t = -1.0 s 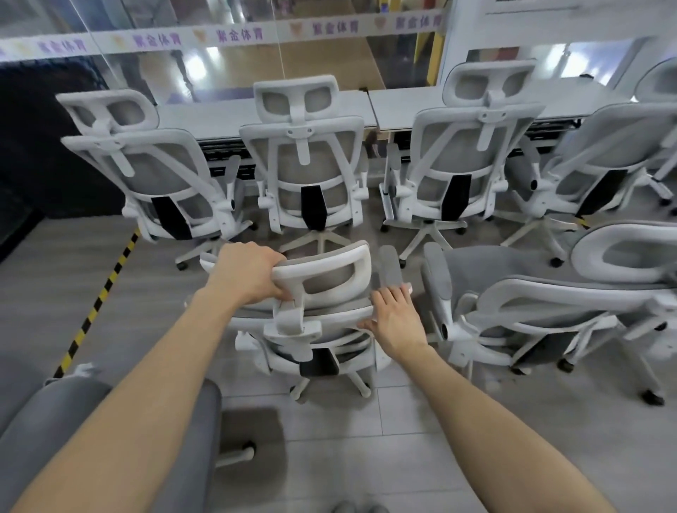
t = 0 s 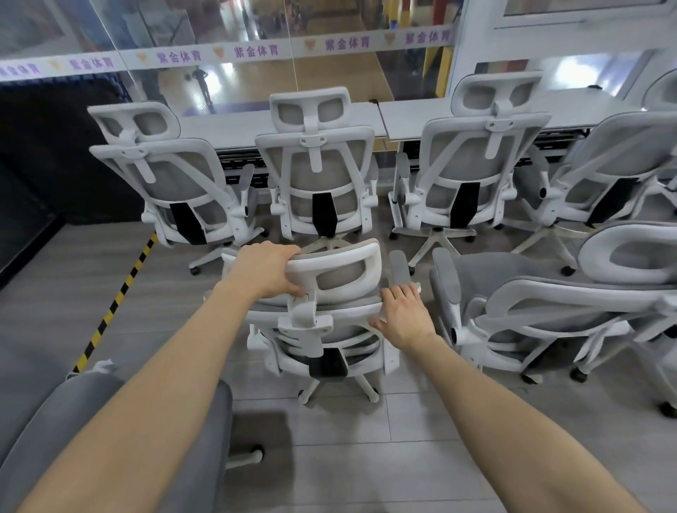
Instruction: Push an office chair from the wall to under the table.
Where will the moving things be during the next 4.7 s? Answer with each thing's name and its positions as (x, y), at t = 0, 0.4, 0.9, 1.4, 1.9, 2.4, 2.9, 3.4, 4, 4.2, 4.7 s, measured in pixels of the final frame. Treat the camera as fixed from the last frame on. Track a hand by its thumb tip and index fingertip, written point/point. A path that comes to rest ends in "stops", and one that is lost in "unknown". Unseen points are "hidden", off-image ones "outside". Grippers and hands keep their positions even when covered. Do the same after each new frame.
white office chair with grey mesh and headrest: (95, 444) (95, 444) (95, 444) outside outside outside outside outside outside outside outside
left hand: (309, 292)/(300, 264) (215, 321)/(218, 298) (81, 454)/(94, 425) outside outside outside outside outside outside outside outside
right hand: (371, 319)/(386, 299) (341, 361)/(352, 352) (167, 492)/(181, 484) outside outside outside outside outside outside/(46, 371) (7, 377)/(60, 354) (62, 325)/(105, 309)

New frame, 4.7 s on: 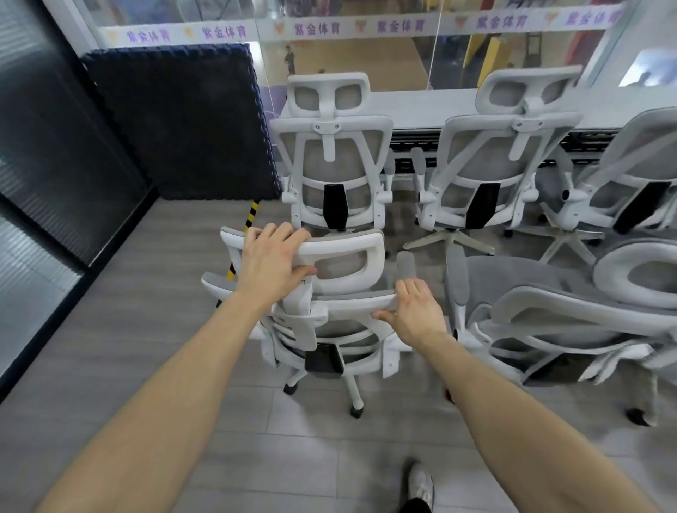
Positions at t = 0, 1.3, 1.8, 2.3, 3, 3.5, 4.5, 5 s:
white office chair with grey mesh and headrest: (555, 323) (538, 308) (532, 309) (557, 296) (562, 319) (562, 319) (615, 315) (617, 318)
white office chair with grey mesh and headrest: (320, 315) (341, 279) (339, 280) (344, 272) (336, 293) (312, 295) (342, 297) (345, 300)
left hand: (318, 270)/(303, 243) (418, 276)/(414, 263) (411, 284)/(409, 274) (416, 258)/(412, 256) (352, 264)/(326, 240) (309, 250)/(306, 246) (416, 294)/(410, 265) (390, 296)/(401, 270)
right hand: (372, 310)/(398, 295) (452, 277)/(451, 264) (450, 279)/(448, 273) (470, 260)/(470, 258) (366, 307)/(391, 283) (353, 300)/(381, 289) (528, 304)/(531, 285) (547, 314)/(537, 309)

